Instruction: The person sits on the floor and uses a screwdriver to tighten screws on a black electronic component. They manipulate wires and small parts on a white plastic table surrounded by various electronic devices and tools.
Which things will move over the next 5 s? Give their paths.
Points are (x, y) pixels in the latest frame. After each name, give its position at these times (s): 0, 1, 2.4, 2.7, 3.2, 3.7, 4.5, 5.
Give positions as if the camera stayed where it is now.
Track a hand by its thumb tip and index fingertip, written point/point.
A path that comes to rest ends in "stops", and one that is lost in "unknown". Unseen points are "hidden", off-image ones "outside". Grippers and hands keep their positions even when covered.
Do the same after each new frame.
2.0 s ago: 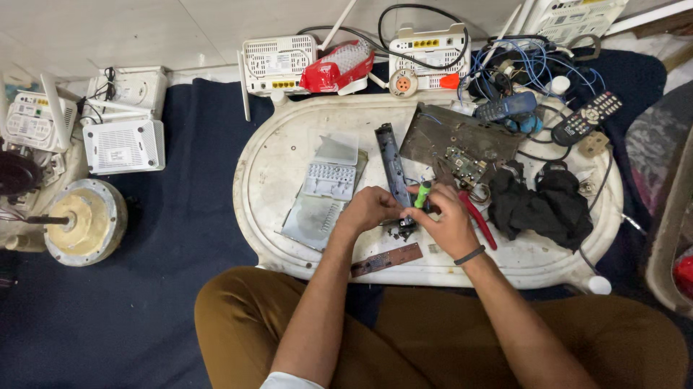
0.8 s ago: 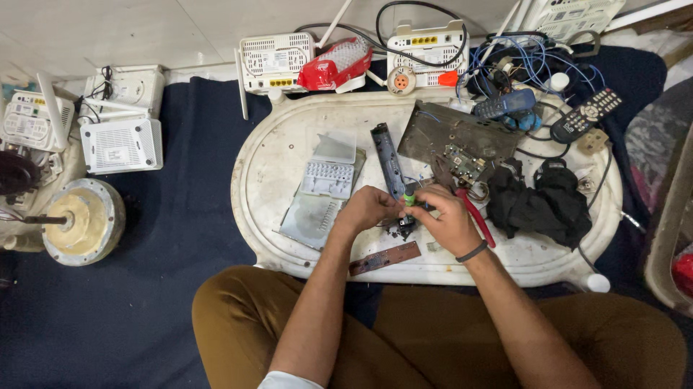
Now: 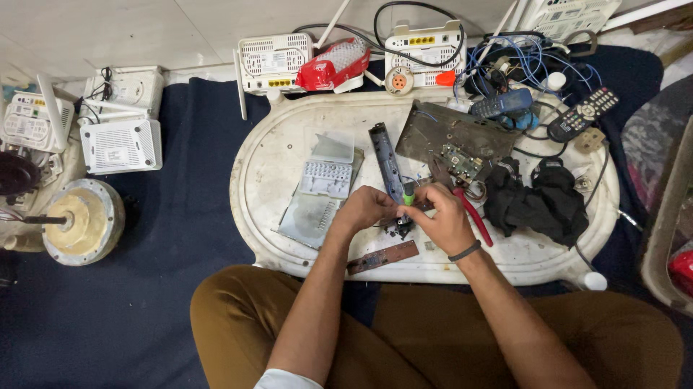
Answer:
green-handled screwdriver: (408, 197) (423, 193) (421, 200) (424, 203) (427, 200) (420, 201) (413, 208) (417, 210)
right hand: (402, 211)/(418, 200) (418, 199)/(413, 175) (404, 201)/(435, 205) (406, 199)/(435, 205) (408, 207)/(416, 192) (415, 209)/(409, 188) (397, 215)/(416, 205) (402, 204)/(425, 208)

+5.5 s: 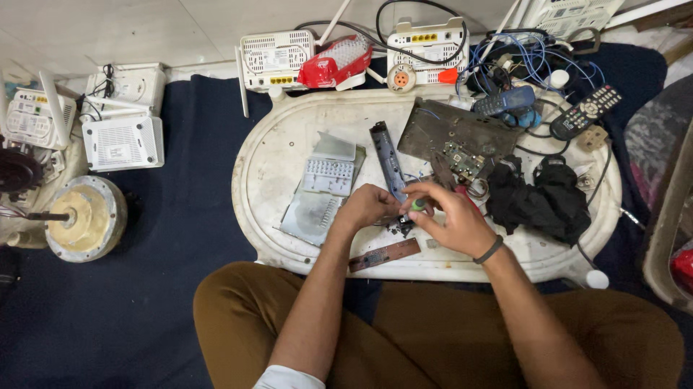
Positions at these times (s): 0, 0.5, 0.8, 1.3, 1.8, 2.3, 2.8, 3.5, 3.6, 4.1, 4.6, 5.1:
green-handled screwdriver: (418, 205) (420, 203) (416, 200) (423, 205) (426, 197) (419, 201) (416, 197) (411, 200) (413, 201) (411, 202) (398, 207) (426, 194)
right hand: (411, 216)/(406, 192) (412, 212)/(409, 198) (406, 212)/(410, 197) (405, 204)/(433, 205) (407, 197)/(426, 189) (418, 211)/(406, 193) (410, 204)/(415, 190) (402, 214)/(400, 178) (406, 212)/(401, 181) (407, 213)/(410, 198) (393, 215)/(403, 202) (408, 199)/(438, 197)

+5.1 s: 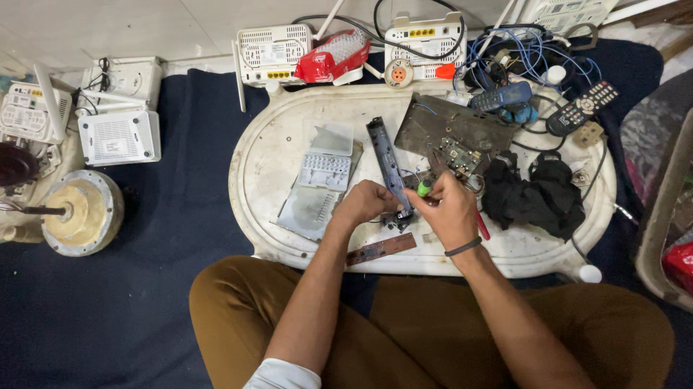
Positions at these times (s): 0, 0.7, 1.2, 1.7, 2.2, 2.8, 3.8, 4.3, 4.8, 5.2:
green-handled screwdriver: (423, 189) (432, 181) (424, 187) (416, 195) (405, 196) (415, 190) (403, 199) (409, 197) stops
right hand: (406, 194)/(435, 193) (420, 189)/(429, 177) (412, 196)/(421, 182) (403, 204)/(417, 187) (399, 205)/(399, 190) (410, 199)/(406, 177) (402, 206)/(396, 190) (408, 202)/(402, 186) (399, 211)/(404, 196) (405, 204)/(407, 190)

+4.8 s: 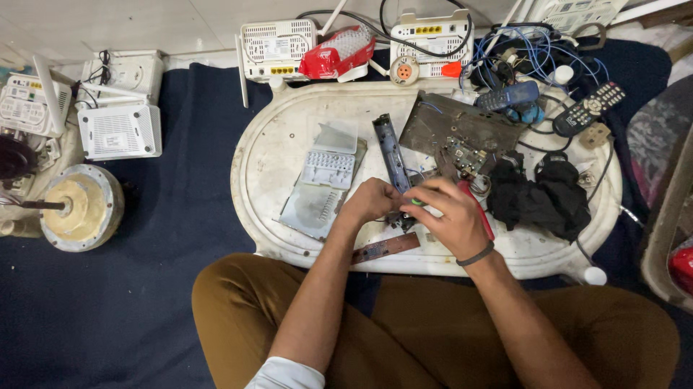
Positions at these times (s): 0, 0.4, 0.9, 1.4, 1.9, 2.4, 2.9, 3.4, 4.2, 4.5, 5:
green-handled screwdriver: (417, 201) (419, 198) (421, 197) (433, 199) (429, 197) (420, 199) (422, 203) (413, 200) (418, 197) stops
right hand: (405, 210)/(410, 195) (411, 203)/(414, 190) (415, 201)/(413, 188) (438, 197)/(429, 187) (417, 203)/(421, 177) (418, 204)/(413, 187) (427, 204)/(411, 192) (412, 211)/(413, 184) (413, 203)/(415, 188) stops

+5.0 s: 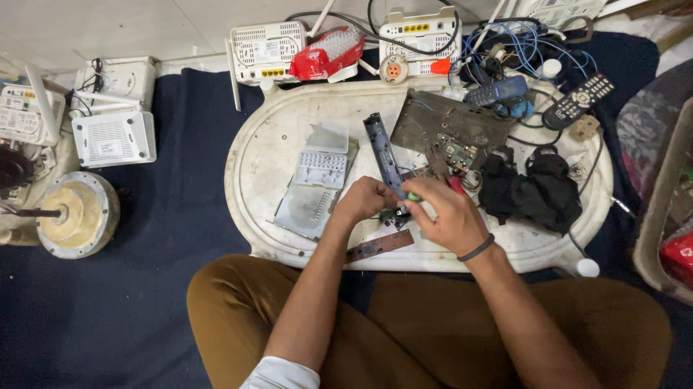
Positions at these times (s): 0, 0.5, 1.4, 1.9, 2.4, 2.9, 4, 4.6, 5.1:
right hand: (407, 204)/(408, 186) (399, 207)/(399, 187) (405, 208)/(403, 187) (406, 200)/(406, 185) (399, 219)/(390, 198) (412, 203)/(402, 188) (409, 206)/(393, 196) (414, 202)/(402, 191) (415, 198)/(410, 183)

